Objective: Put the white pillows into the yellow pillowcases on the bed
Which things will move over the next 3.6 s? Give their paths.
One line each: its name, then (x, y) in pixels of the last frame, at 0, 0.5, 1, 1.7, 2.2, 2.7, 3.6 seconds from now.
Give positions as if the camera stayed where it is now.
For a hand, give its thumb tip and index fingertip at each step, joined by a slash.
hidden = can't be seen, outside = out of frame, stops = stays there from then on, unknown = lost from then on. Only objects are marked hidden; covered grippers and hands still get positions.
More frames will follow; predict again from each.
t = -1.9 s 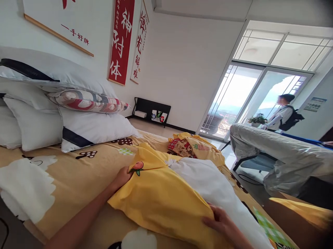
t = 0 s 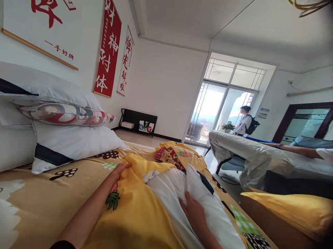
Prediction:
white pillow with navy stripe: (190, 201) (191, 202) (188, 200) (194, 199) hidden hidden (178, 205)
yellow pillowcase with carrot print: (133, 207) (135, 196) (137, 199) (136, 201) (136, 210) (129, 194) (123, 200)
left hand: (136, 164)/(133, 165) (134, 151)/(134, 151) (130, 155)/(131, 156) (157, 180)/(157, 174) (154, 160)/(153, 166) (151, 154)/(145, 157) (150, 158)/(151, 158)
right hand: (180, 197)/(181, 196) (197, 198)/(206, 208) (191, 185)/(188, 177) (179, 197)/(177, 195) unknown

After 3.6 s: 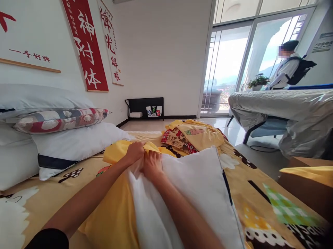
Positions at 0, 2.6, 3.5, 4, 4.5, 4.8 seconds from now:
white pillow with navy stripe: (182, 197) (179, 202) (166, 214) (168, 205) (177, 144) (180, 169)
yellow pillowcase with carrot print: (114, 201) (101, 201) (102, 192) (118, 178) (91, 121) (102, 141)
left hand: (143, 148)/(145, 148) (140, 166)/(151, 160) (100, 146)/(102, 146) (113, 148)/(113, 152) (60, 94)/(70, 100) (76, 118)/(83, 123)
right hand: (140, 169)/(145, 157) (125, 157)/(119, 157) (161, 196)/(161, 177) (167, 185)/(165, 185) (212, 101)/(212, 97) (205, 126)/(201, 124)

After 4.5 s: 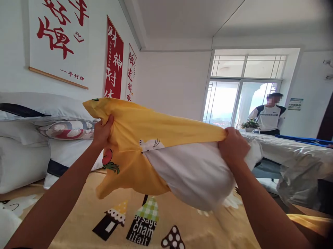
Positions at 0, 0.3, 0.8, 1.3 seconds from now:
white pillow with navy stripe: (195, 172) (194, 196) (208, 185) (191, 220)
yellow pillowcase with carrot print: (138, 142) (132, 157) (123, 155) (123, 220)
left hand: (113, 117)/(113, 120) (113, 134)/(112, 137) (107, 118)/(105, 124) (138, 175)/(140, 168)
right hand: (221, 141)/(220, 137) (214, 159)/(210, 156) (218, 158)/(216, 156) (212, 177)/(209, 179)

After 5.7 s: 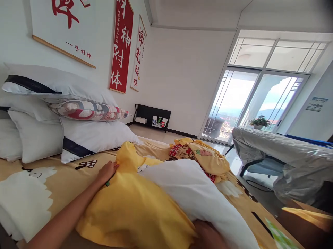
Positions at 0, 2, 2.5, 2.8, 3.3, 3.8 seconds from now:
white pillow with navy stripe: (198, 194) (189, 203) (188, 204) (188, 205) (224, 175) (168, 186)
yellow pillowcase with carrot print: (135, 204) (131, 210) (137, 204) (136, 209) (156, 188) (171, 149)
left hand: (119, 165)/(117, 168) (155, 178)/(155, 182) (159, 170)/(162, 158) (152, 175)/(152, 173) (176, 143)/(172, 144) unknown

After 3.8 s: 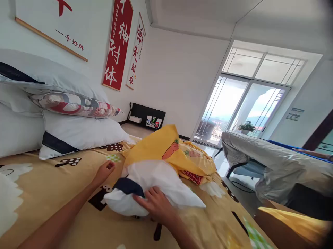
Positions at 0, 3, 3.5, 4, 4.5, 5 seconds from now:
white pillow with navy stripe: (151, 185) hidden (140, 217) (145, 199) (143, 196) (144, 199)
yellow pillowcase with carrot print: (159, 149) hidden (151, 163) stops

